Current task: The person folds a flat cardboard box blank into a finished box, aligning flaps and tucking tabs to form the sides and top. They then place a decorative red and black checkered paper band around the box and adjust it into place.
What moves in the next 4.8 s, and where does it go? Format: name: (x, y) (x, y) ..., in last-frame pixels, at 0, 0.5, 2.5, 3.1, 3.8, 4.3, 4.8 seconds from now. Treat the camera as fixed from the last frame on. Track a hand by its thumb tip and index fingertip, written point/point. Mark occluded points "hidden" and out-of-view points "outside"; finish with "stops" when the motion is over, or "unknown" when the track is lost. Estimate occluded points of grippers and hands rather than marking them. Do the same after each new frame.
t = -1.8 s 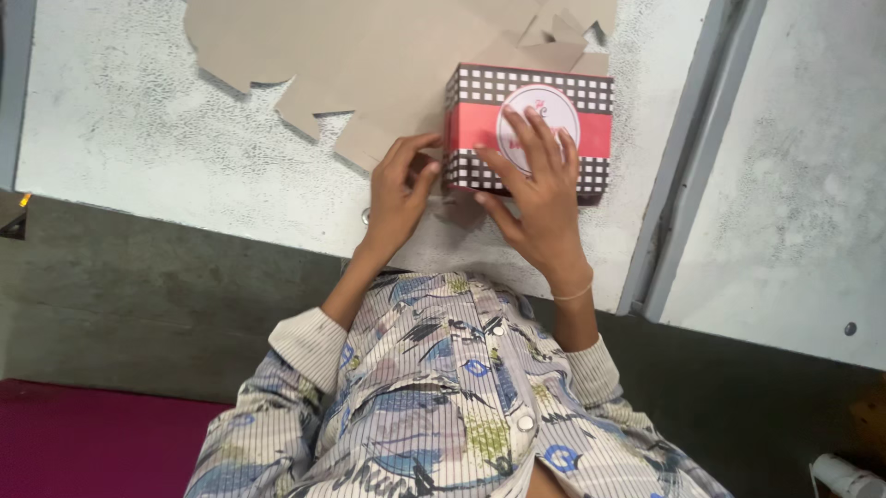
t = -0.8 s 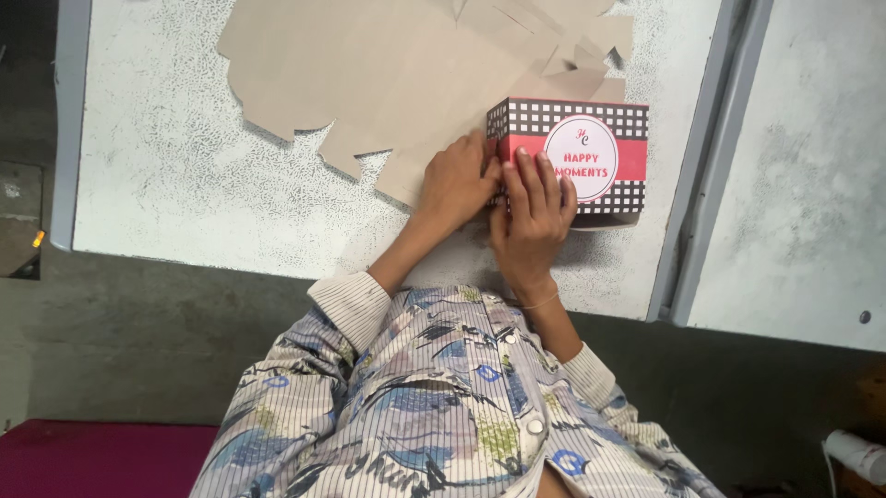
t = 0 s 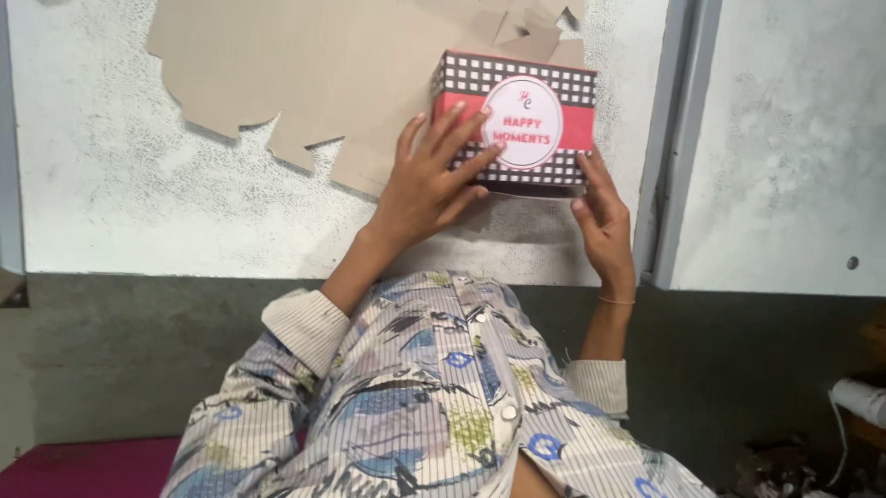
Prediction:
red and black checkered Happy Moments box: (516, 122) (496, 116) hidden hidden hidden hidden hidden
flat cardboard box blank with checkered flaps: (339, 72) (339, 72) (425, 77) (417, 65) (441, 76) stops
left hand: (486, 194)/(500, 148) (464, 194)/(480, 162) outside (426, 159)/(441, 148) (479, 135)/(473, 97) (459, 139)/(439, 81) (455, 136)/(450, 88)
right hand: (571, 199)/(581, 156) (539, 194)/(544, 170) (461, 244)/(480, 189) (562, 162)/(568, 164) (470, 186)/(480, 144) (457, 190)/(466, 146) (483, 205)/(484, 178)

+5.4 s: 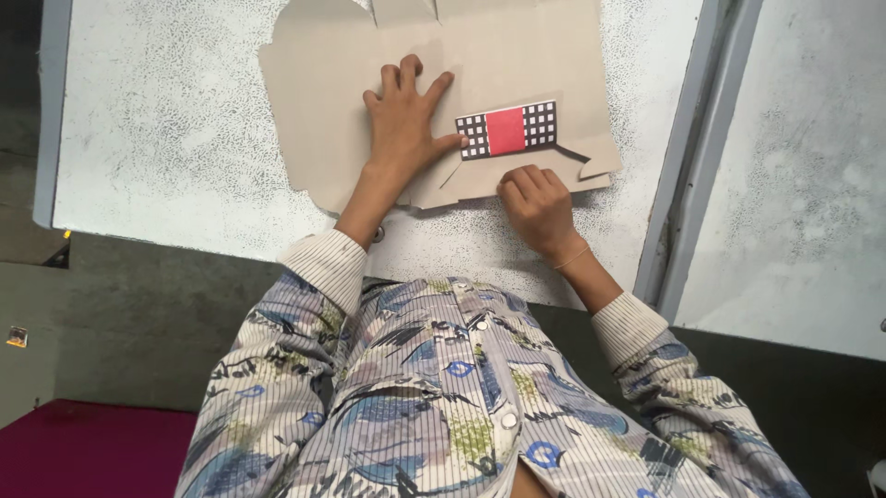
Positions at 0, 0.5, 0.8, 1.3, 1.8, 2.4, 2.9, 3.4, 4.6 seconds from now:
flat cardboard box blank with checkered flaps: (443, 90) (440, 84) (433, 84) (445, 78) (448, 71) (453, 65) (455, 66) (454, 79) (396, 105)
left hand: (461, 148)/(445, 78) (459, 145)/(441, 73) (456, 141)/(438, 73) (473, 126)/(460, 80) (474, 117)/(461, 69) (478, 113)/(467, 67) (478, 114)/(469, 67) (480, 125)/(469, 79) (470, 155)/(467, 144)
right hand: (501, 186)/(508, 193) (493, 169)/(499, 173) (465, 203)/(473, 163) (502, 175)/(474, 146) (539, 152)/(502, 135) (564, 147)/(531, 132) (575, 156)/(545, 124) (596, 166)/(586, 128) (527, 204)/(519, 189)

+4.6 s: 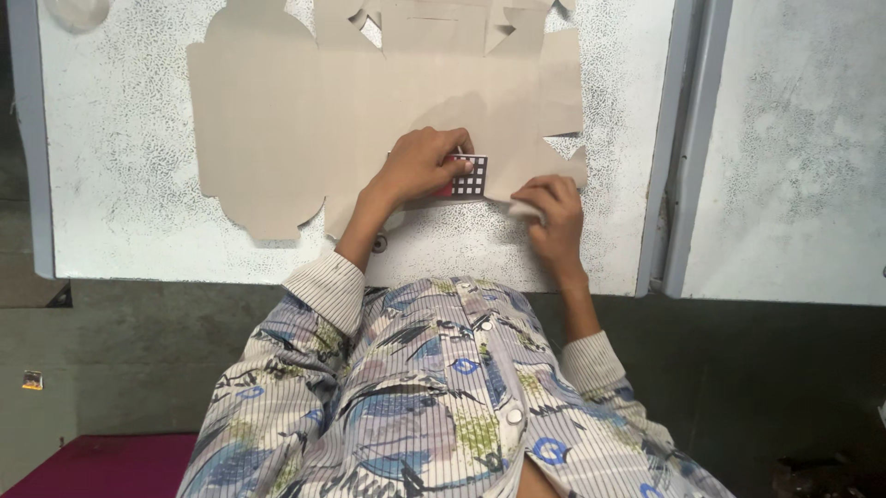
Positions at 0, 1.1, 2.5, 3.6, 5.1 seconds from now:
flat cardboard box blank with checkered flaps: (390, 122) (397, 124) (407, 118) (394, 115) (531, 81)
left hand: (468, 165)/(464, 154) (482, 185)/(504, 165) (512, 222)/(507, 172) (495, 207)/(498, 165) (502, 171)/(511, 148)
right hand: (528, 209)/(520, 195) (534, 164)/(546, 157) (512, 161)/(527, 166) (538, 144)/(554, 145) (611, 157)/(600, 152)

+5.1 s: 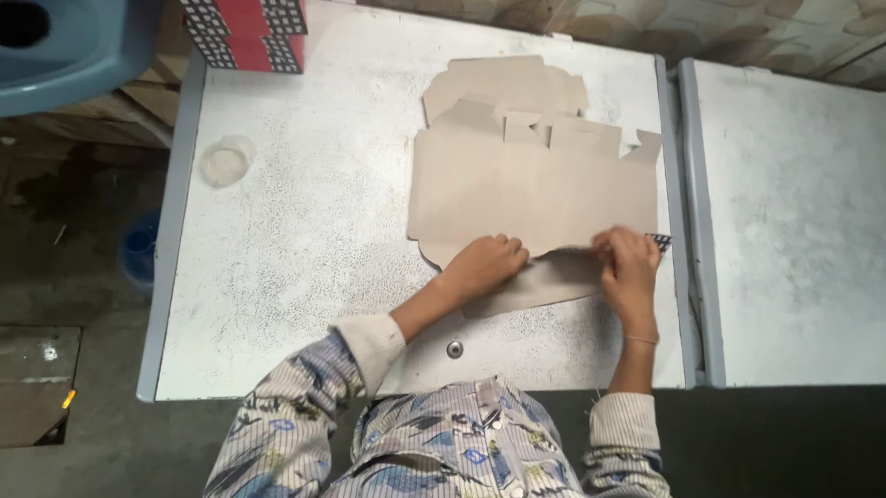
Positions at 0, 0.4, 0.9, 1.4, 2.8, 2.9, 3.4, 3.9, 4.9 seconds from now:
flat cardboard box blank with checkered flaps: (533, 194) (560, 186) (534, 186) (529, 191) (510, 180) (512, 184) (512, 186) (510, 185) (502, 194)
left hand: (515, 265)/(522, 246) (550, 220)/(545, 225) (556, 231)/(574, 213) (552, 232)/(574, 209) (525, 217)/(531, 181) (531, 218)/(541, 185) (535, 254)/(553, 228) (533, 251)/(554, 228) (532, 247)/(554, 224)
right hand: (608, 251)/(598, 246) (560, 262)/(574, 245) (560, 248)/(566, 235) (574, 238)/(582, 245) (539, 279)/(555, 269) (509, 283)/(540, 264) (556, 281)/(559, 270) (549, 257)/(557, 266) (539, 274)/(547, 277)

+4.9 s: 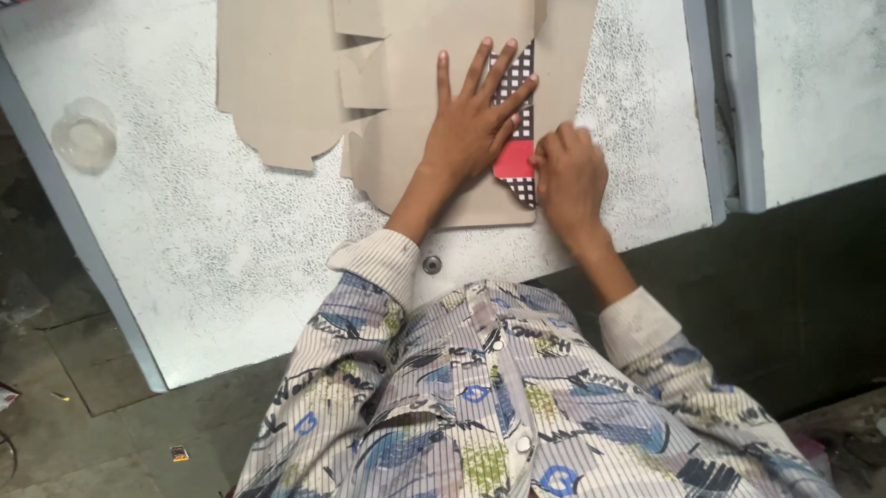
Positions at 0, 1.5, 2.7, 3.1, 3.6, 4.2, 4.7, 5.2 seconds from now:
flat cardboard box blank with checkered flaps: (454, 62) (465, 47) (463, 74) (458, 84) stops
left hand: (515, 119)/(536, 77) (456, 204)/(464, 191) (453, 184)/(449, 169) (449, 218)/(457, 201) (472, 189)/(466, 163) (472, 186)/(455, 185) (474, 187)/(457, 185) (431, 194)/(404, 185)
right hand: (532, 155)/(542, 156) (562, 177)/(575, 139) (534, 172)/(540, 170) (510, 204)/(512, 194) (507, 184)/(515, 180) (585, 151)/(577, 151) (527, 178)/(534, 169) (526, 183)/(534, 175)

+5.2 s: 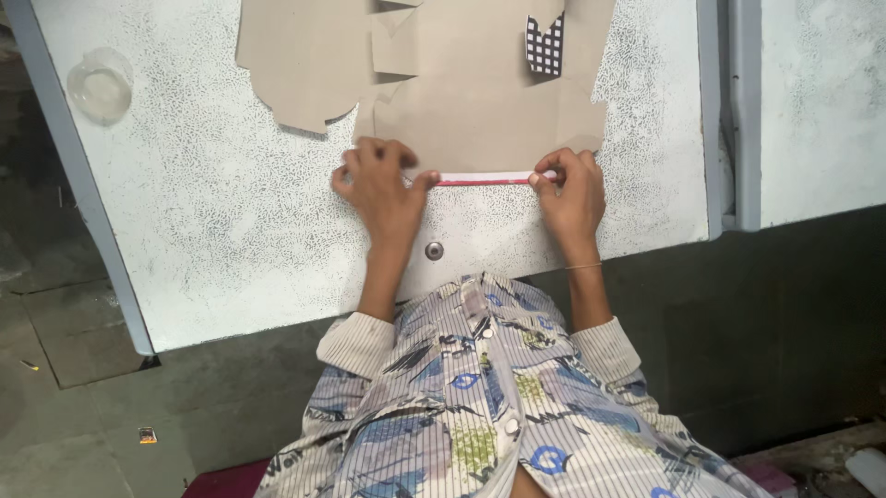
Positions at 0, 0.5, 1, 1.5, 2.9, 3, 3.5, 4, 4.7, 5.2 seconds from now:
flat cardboard box blank with checkered flaps: (485, 72) (483, 78) (476, 88) (473, 97) (501, 44) (505, 43) (393, 83) (396, 118) (397, 140) (395, 136)
left hand: (441, 176)/(416, 163) (443, 219)/(447, 182) (436, 223)/(423, 173) (429, 225)/(415, 176) (386, 127)/(419, 98) (392, 83)/(413, 57) (475, 168)/(484, 162) (505, 146)/(501, 124) (497, 117)/(486, 79) (492, 128)/(514, 91)
right hand: (533, 177)/(541, 169) (537, 178)/(549, 168) (454, 224)/(442, 182) (515, 217)/(483, 192) (588, 143)/(576, 140) (607, 144)/(596, 143) (599, 58)/(587, 57) (559, 114)/(537, 99) (516, 176)/(510, 124) (520, 163)/(518, 114)

